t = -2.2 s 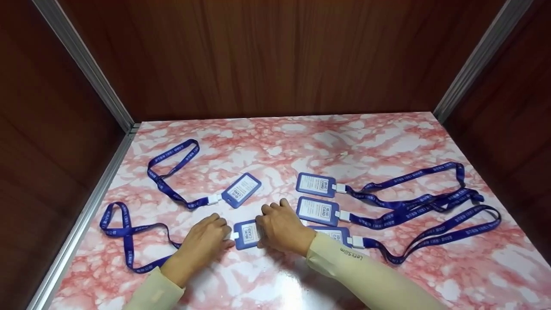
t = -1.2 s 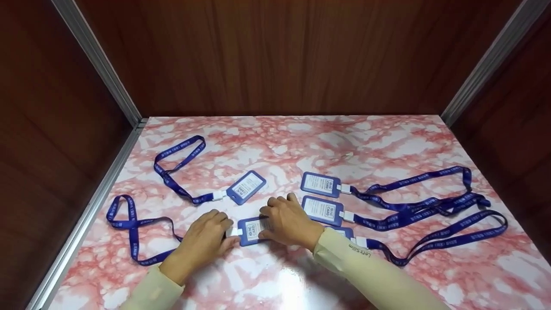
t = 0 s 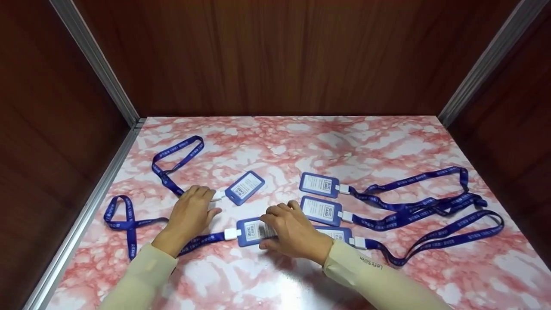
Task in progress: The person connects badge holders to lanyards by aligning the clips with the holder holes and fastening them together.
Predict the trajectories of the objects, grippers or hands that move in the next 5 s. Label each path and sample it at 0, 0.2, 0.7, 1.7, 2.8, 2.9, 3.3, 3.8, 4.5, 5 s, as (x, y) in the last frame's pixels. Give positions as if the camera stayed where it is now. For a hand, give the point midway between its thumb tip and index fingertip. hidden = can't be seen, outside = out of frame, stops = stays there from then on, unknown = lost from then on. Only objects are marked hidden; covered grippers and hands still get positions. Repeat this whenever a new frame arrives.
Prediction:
right hand: (264, 229) (264, 230) (264, 234) (266, 234) (267, 220) (267, 217) (268, 208) (268, 198) (266, 191) (257, 186)

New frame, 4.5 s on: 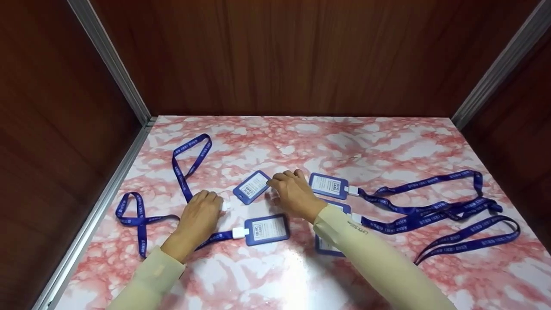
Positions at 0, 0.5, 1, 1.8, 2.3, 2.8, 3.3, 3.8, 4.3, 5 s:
blue badge holder: (253, 187) (252, 187) (251, 188) (255, 189) (260, 191) (261, 193) stops
left hand: (226, 206) (226, 207) (225, 207) (226, 206) (223, 203) (225, 202) (227, 200) (230, 197) (235, 198) (237, 199)
right hand: (274, 191) (265, 186) (259, 185) (260, 185) (264, 189) (266, 191) stops

